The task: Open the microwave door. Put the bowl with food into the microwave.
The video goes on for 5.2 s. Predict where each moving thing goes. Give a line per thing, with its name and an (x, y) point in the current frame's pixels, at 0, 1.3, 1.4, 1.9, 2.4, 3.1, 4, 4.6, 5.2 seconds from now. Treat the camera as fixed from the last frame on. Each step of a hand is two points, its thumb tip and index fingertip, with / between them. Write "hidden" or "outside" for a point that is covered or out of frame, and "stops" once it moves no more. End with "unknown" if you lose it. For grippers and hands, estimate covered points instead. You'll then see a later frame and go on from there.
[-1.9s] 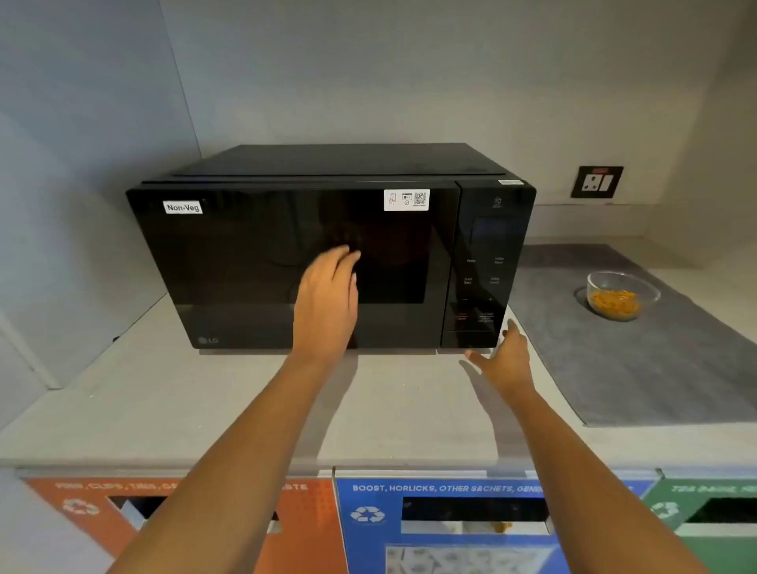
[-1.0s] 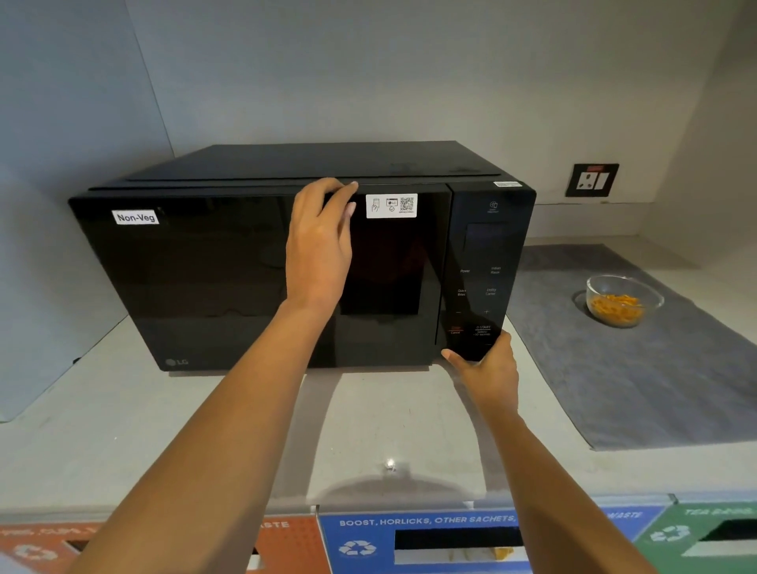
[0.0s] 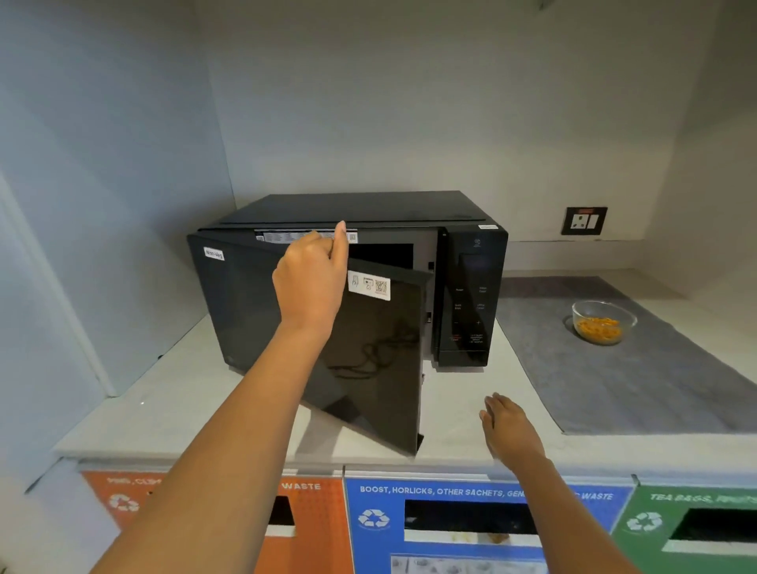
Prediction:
black microwave door: (305, 334) (94, 395) (101, 398) (104, 405) (112, 409) (123, 384) stops
left hand: (340, 223)/(334, 260) (120, 321)/(100, 296) (126, 315)/(98, 279) (143, 306)/(103, 272) (151, 307)/(101, 270) (278, 297)/(267, 281) (577, 310)/(567, 298) (575, 308)/(584, 316) (554, 316)/(570, 324)
right hand: (482, 408)/(489, 393) (489, 416)/(494, 400) (491, 415)/(494, 400) (493, 419)/(495, 404) (489, 420)/(494, 399) (527, 381)/(530, 370) (608, 345)/(645, 320) (595, 345)/(617, 314) (579, 359)/(609, 317)

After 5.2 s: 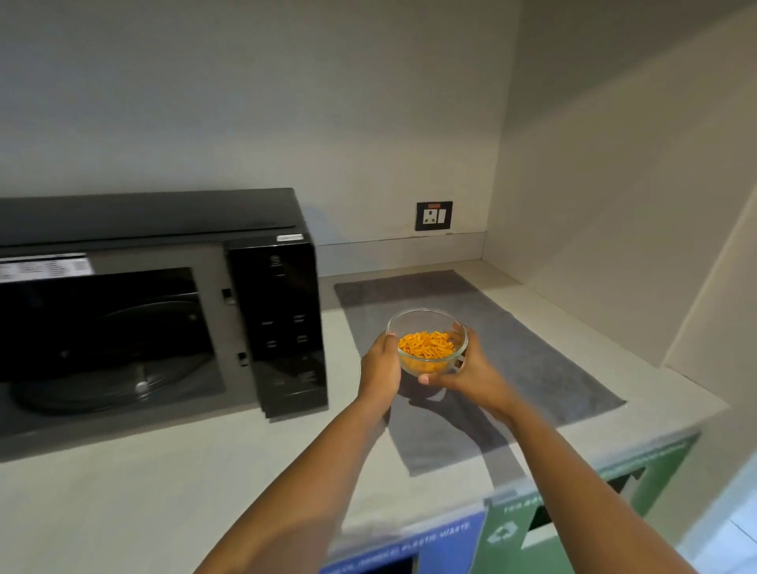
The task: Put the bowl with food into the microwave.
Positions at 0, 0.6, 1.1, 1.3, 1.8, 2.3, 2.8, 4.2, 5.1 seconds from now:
glass bowl with orange food: (427, 343) (218, 438) (83, 384) (94, 377) (108, 336) (115, 317) (121, 323) stops
left hand: (390, 335)/(409, 342) (151, 436)/(172, 450) (20, 385)/(48, 390) (35, 384)/(59, 385) (63, 341)/(73, 339) (74, 317)/(88, 313) (84, 323)/(98, 320) (80, 329)/(96, 323) (75, 329)/(89, 328)
right hand: (419, 382)/(448, 325) (192, 511)/(256, 391) (63, 441)/(122, 347) (79, 427)/(137, 343) (103, 371)/(138, 318) (112, 332)/(131, 297) (125, 338)/(137, 309) (125, 342)/(144, 308) (126, 343)/(148, 305)

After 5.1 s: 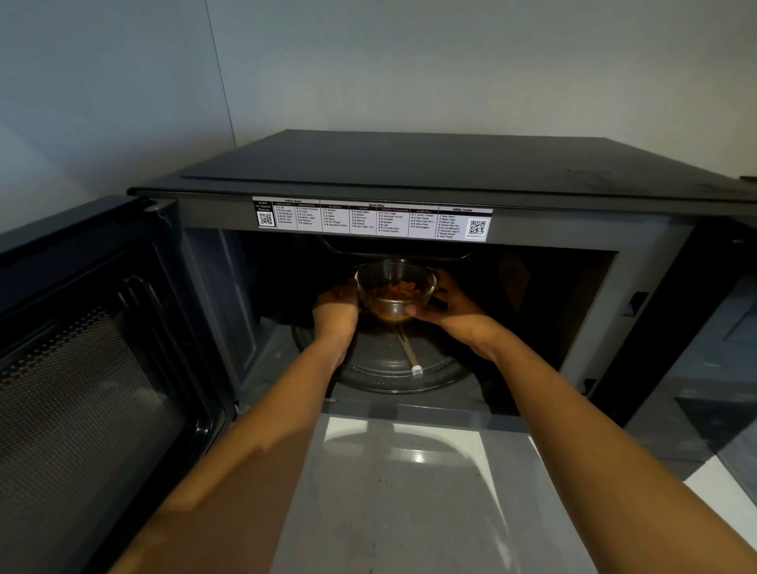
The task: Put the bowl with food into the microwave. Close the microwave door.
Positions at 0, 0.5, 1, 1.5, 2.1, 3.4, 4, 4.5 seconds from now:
black microwave door: (77, 408) (77, 408) (77, 408) outside outside (409, 466) (408, 392) (406, 383)
left hand: (354, 284)/(367, 286) (343, 290)/(350, 284) (237, 268)/(246, 264) outside outside (399, 235)/(332, 267) (451, 248)/(380, 211) (435, 244)/(382, 208)
right hand: (407, 314)/(420, 271) (427, 323)/(438, 304) (491, 402)/(475, 392) (605, 556)/(600, 508) (611, 568)/(609, 511) (603, 553)/(605, 493) (597, 535)/(614, 482) (594, 534)/(613, 480)

